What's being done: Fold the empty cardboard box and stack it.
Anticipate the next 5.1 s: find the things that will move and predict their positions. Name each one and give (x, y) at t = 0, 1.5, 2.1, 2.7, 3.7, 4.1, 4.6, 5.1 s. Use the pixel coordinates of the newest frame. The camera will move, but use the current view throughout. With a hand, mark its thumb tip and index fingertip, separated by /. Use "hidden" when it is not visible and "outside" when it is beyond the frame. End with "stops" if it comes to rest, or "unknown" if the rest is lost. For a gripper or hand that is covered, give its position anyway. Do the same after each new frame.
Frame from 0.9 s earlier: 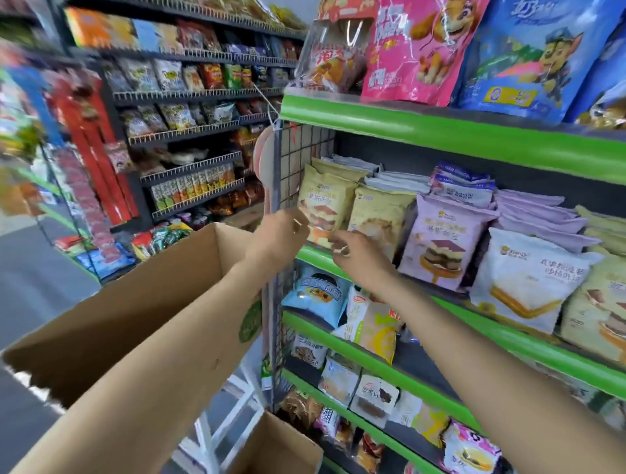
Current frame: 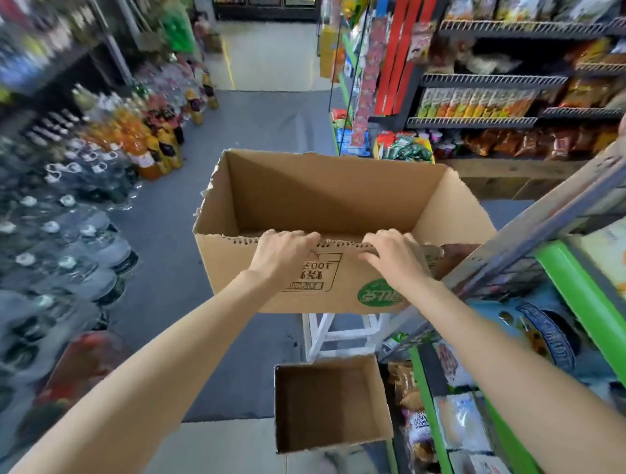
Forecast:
brown cardboard box with green logo: (342, 230) hidden hidden outside outside outside stops
white and green Cestbon cardboard box: (331, 404) (331, 404) (331, 404) (331, 404) (331, 404) (331, 404) (331, 404) (344, 381)

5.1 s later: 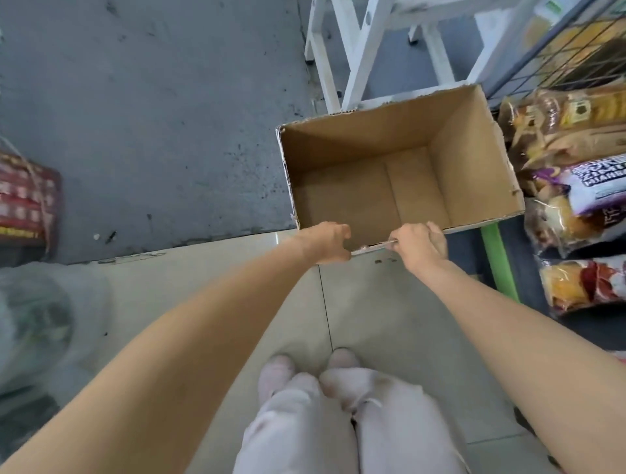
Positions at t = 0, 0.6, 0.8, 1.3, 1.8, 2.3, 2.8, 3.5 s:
white and green Cestbon cardboard box: (396, 171) (217, 156) hidden hidden hidden hidden hidden hidden
left hand: (344, 254)/(347, 234) outside unknown
right hand: (397, 241)/(393, 247) (147, 120)/(269, 126) unknown

